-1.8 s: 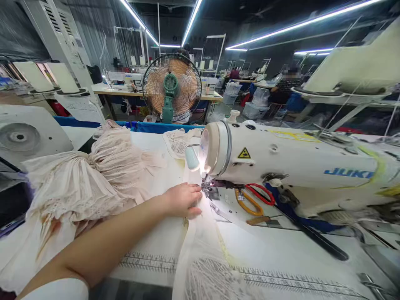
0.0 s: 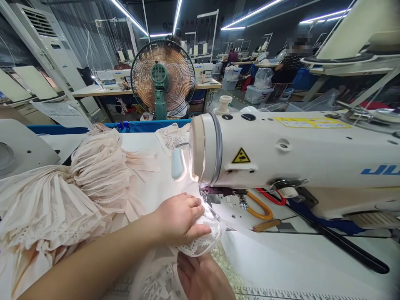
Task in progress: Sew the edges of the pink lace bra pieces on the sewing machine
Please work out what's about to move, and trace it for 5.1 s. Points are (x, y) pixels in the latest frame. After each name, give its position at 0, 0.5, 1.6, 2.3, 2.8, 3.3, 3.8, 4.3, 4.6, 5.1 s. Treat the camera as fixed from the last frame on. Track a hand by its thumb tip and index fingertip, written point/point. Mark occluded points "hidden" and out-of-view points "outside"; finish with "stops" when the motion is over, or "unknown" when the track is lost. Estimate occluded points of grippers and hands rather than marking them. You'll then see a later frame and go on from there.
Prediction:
pink lace bra piece: (178, 254) (179, 251) (174, 231) (176, 241) (171, 243) (171, 228) (171, 216) (169, 205) (168, 205) (178, 220)
left hand: (210, 232)/(203, 214) (209, 233)/(204, 204) (196, 215)/(196, 197) (188, 233)/(194, 224) (198, 232)/(200, 230) (197, 218)/(199, 219) (195, 201)/(195, 203) (189, 188)/(193, 189) (189, 212)/(187, 212) (184, 203)/(186, 204)
right hand: (203, 260)/(181, 232) (196, 254)/(178, 232) (183, 259)/(174, 236) (219, 226)/(221, 238) (212, 234)/(213, 244) (210, 217)/(208, 226) (214, 218)/(203, 210) (219, 221)/(204, 210) (226, 227)/(215, 214) (195, 239)/(196, 250)

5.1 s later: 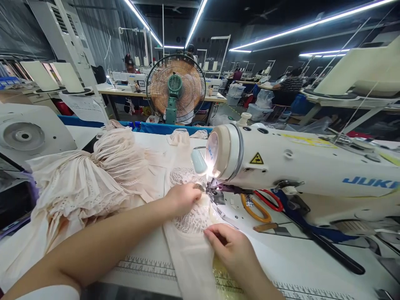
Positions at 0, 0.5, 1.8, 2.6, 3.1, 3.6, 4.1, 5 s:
pink lace bra piece: (189, 212) (193, 211) (195, 207) (193, 195) (194, 189) (195, 185) (196, 185) (195, 181)
left hand: (194, 199)/(196, 200) (201, 199)/(198, 203) (203, 231)/(203, 205) (199, 217)/(198, 189) (197, 200)/(200, 181) (208, 241)/(205, 210) (205, 224)/(205, 199) (199, 193)/(198, 188)
right hand: (206, 229)/(205, 239) (214, 224)/(212, 233) (217, 221)/(212, 224) (231, 234)/(213, 208) (217, 233)/(208, 205) (237, 256)/(221, 246) unknown

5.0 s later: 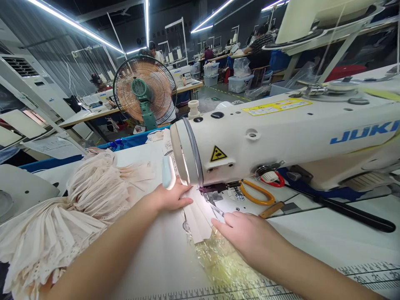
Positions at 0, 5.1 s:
left hand: (191, 200)/(190, 193) (161, 273)/(171, 258)

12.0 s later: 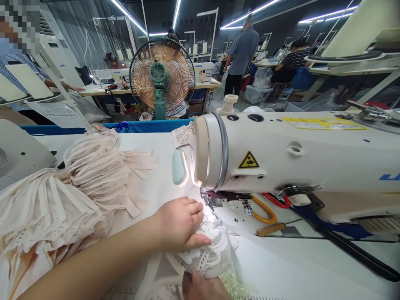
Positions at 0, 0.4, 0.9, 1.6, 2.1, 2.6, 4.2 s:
pink lace bra piece: (191, 254) (187, 256) (184, 256) (182, 249) (179, 261) (175, 245) (168, 218)
left hand: (211, 245)/(205, 216) (209, 241)/(205, 211) (209, 236)/(204, 205) (199, 233)/(200, 203) (207, 240)/(202, 206) (198, 228)/(199, 199) (191, 201)/(199, 201)
right hand: (179, 273)/(170, 265) (181, 272)/(169, 254) (177, 269)/(164, 255) (229, 252)/(223, 227) (224, 258)/(212, 254) (216, 241)/(208, 243) (224, 242)/(205, 222)

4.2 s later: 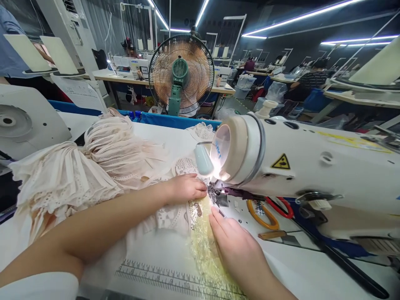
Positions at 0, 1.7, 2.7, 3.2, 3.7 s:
pink lace bra piece: (175, 207) (163, 206) (191, 222) (195, 218) (195, 217)
left hand: (199, 195)/(206, 196) (179, 194)/(185, 196) (195, 205)/(200, 200) (193, 209)/(201, 202) (196, 206)/(199, 202)
right hand: (229, 237)/(211, 216) (218, 235)/(209, 218) (209, 239)/(214, 252) (217, 236)/(209, 230) (219, 230)/(211, 227)

